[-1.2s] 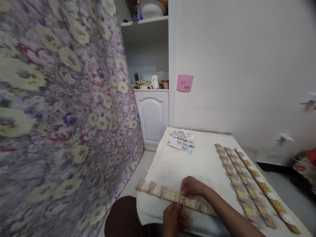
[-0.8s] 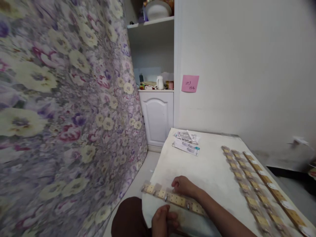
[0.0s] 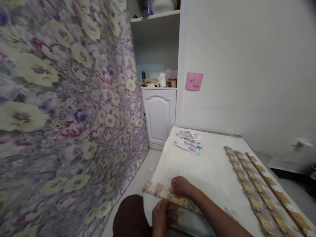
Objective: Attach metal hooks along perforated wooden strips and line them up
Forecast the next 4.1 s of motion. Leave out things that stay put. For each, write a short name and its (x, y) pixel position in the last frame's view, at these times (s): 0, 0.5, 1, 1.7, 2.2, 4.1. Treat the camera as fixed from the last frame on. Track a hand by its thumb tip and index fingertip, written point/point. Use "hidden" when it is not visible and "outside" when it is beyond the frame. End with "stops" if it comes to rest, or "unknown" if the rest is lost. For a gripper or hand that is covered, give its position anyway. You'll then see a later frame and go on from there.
perforated wooden strip: (177, 199) (178, 201) (179, 201) (178, 201) (178, 200) (169, 198)
left hand: (168, 198)/(169, 205) (170, 198)/(172, 206) (171, 199)/(173, 207) (171, 199)/(173, 208) (171, 198)/(173, 209) (152, 195)/(156, 201)
right hand: (173, 193)/(173, 191) (175, 193)/(176, 192) (176, 196)/(177, 191) (177, 198)/(177, 192) (176, 197)/(177, 193) (161, 191)/(160, 188)

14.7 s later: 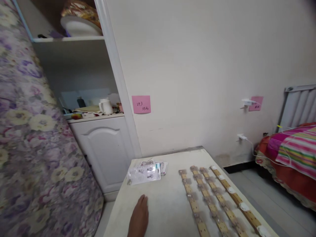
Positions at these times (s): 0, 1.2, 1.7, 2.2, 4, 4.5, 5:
perforated wooden strip: (194, 203) (194, 203) (194, 203) (194, 203) (191, 211) (167, 215) outside

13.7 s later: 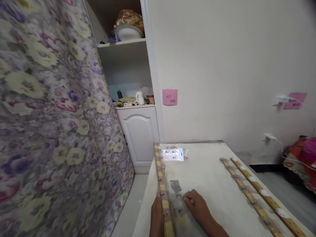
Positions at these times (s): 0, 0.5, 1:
perforated wooden strip: (162, 188) (164, 188) (169, 185)
metal hook with clear pad: (164, 196) (166, 196) (172, 197)
left hand: (161, 191)/(167, 198) (165, 191)/(170, 197) (168, 195)/(169, 198)
right hand: (183, 201)/(184, 204) (181, 211)/(182, 214) (176, 195)/(176, 197)

